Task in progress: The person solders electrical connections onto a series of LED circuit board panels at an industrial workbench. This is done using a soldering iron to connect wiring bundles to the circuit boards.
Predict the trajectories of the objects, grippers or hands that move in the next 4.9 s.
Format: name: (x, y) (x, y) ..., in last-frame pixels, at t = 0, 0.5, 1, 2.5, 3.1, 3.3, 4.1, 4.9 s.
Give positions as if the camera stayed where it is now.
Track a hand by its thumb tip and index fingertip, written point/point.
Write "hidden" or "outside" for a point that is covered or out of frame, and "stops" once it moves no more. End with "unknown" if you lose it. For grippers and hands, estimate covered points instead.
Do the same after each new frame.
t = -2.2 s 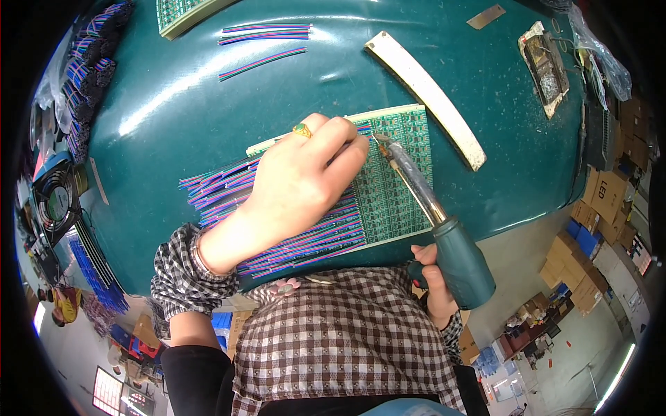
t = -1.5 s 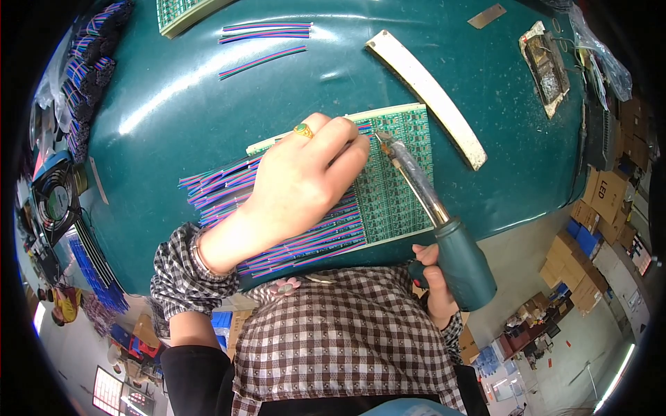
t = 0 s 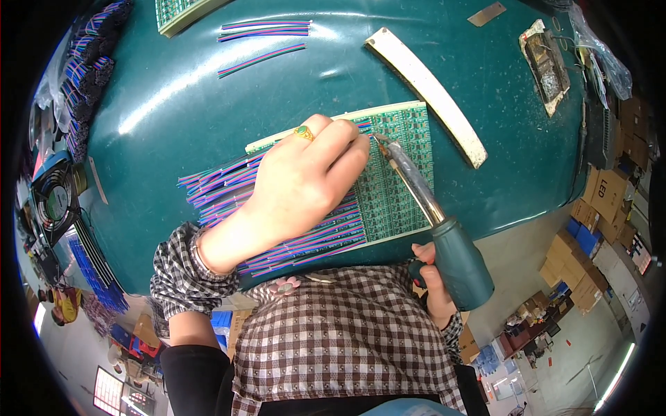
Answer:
right hand: (403, 271)/(431, 238) (410, 271)/(433, 239) (416, 270)/(427, 243) (424, 266)/(428, 250) (425, 268)/(430, 247) (413, 274)/(435, 244) (403, 275)/(436, 236) (426, 265)/(428, 251)

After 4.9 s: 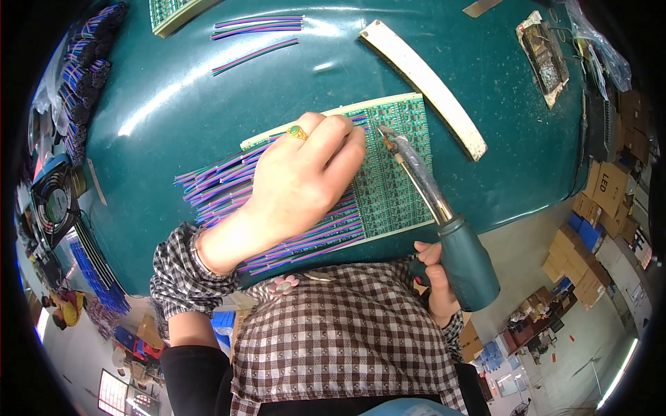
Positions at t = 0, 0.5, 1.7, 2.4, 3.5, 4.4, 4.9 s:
teal soldering gun: (452, 227) (502, 210) (547, 215) (541, 216) (482, 233) (452, 245) (449, 243)
short multicolored ribbon wire: (358, 120) (373, 109) (340, 150) (340, 150) hidden hidden hidden
short multicolored ribbon wire: (255, 55) (255, 55) (255, 55) (262, 64) (321, 143) hidden hidden
left hand: (342, 159)/(356, 134) (351, 141)/(375, 121) (302, 88)/(304, 70) (298, 61)/(283, 53) (344, 175)/(364, 139) (348, 178)/(361, 155) (349, 178)/(356, 160)
right hand: (426, 262)/(428, 247) (494, 246)/(476, 208) (552, 242)/(524, 211) (546, 244)/(520, 215) (462, 282)/(459, 229) (410, 288)/(436, 249) (406, 286)/(436, 245)

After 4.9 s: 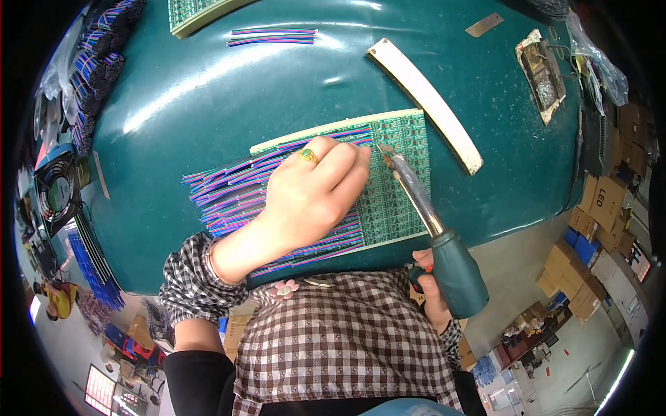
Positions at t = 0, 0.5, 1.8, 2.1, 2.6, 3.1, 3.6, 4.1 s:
left hand: (353, 171)/(361, 155) (351, 175)/(360, 155) (345, 180)/(364, 156) (345, 179)/(364, 155) (345, 181)/(363, 157) (350, 182)/(363, 159) (345, 182)/(365, 159) (350, 186)/(363, 163)
right hand: (403, 279)/(432, 242) (398, 275)/(419, 250) (401, 279)/(430, 243) stops

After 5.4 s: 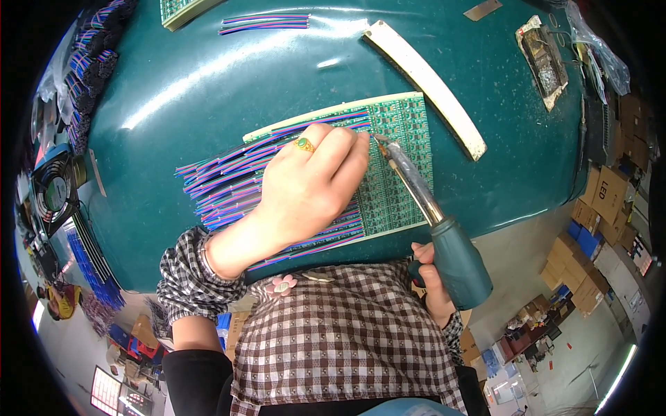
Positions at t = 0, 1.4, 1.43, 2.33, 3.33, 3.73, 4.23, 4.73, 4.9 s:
teal soldering gun: (443, 228) (444, 229) (446, 230) (546, 248) (519, 266) (510, 250) (494, 241) (485, 240) (478, 242)
short multicolored ribbon wire: (263, 27) (263, 27) (263, 27) (259, 24) (329, 162) (331, 157) hidden hidden hidden
right hand: (403, 272)/(433, 235) (404, 272)/(432, 237) (404, 273)/(433, 238) (536, 299)/(518, 245) (512, 303)/(498, 263) (499, 293)/(487, 249) (483, 283)/(474, 238) (474, 282)/(465, 238) (464, 286)/(460, 242)

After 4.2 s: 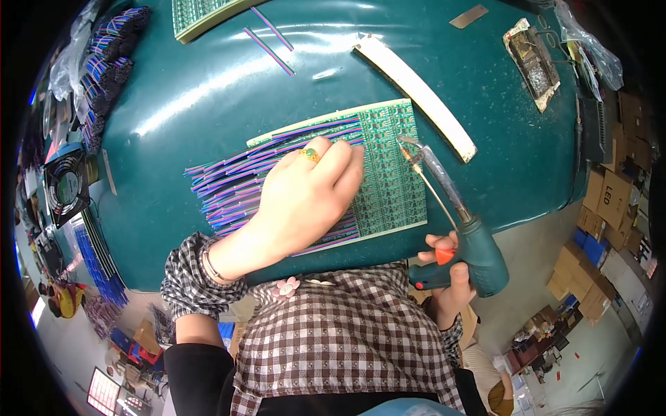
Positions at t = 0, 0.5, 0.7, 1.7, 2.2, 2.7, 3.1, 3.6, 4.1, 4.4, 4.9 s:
teal soldering gun: (470, 227) (461, 226) (455, 228) (435, 223) (438, 224) (437, 226) (433, 227) stops
right hand: (461, 266)/(452, 226) (451, 264)/(444, 227) (442, 268)/(440, 230) (400, 265)/(424, 233) (403, 262)/(421, 235) (419, 262)/(419, 239) (412, 264)/(418, 239) (410, 261)/(417, 238) (413, 262)/(419, 239) (414, 262)/(419, 236) (412, 260)/(413, 246)

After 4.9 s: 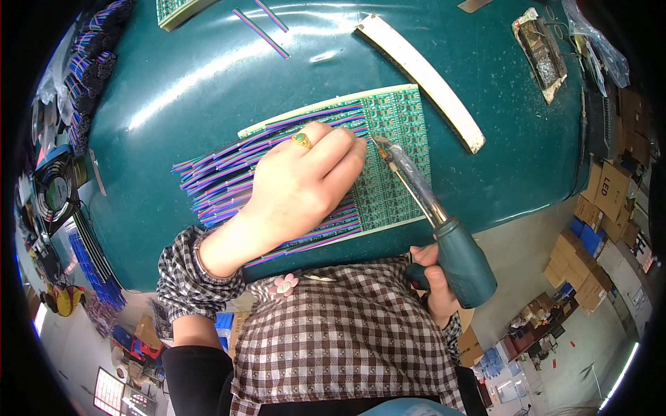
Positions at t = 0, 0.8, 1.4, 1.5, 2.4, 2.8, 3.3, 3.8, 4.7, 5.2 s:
teal soldering gun: (446, 228) (450, 230) (448, 229) (448, 229) (450, 230) (470, 234) (512, 279) (496, 255) (460, 246) (448, 239)
short multicolored ribbon wire: (262, 33) (262, 33) (262, 33) (262, 33) (262, 33) (253, 39) (241, 46) (334, 163) hidden hidden
right hand: (424, 269)/(424, 251) (424, 272)/(426, 249) (424, 272)/(426, 244) (425, 273)/(426, 249) (428, 269)/(426, 252) (447, 281)/(452, 237) (490, 325)/(490, 274) (481, 295)/(479, 251) (441, 286)/(440, 260) (410, 281)/(439, 247)

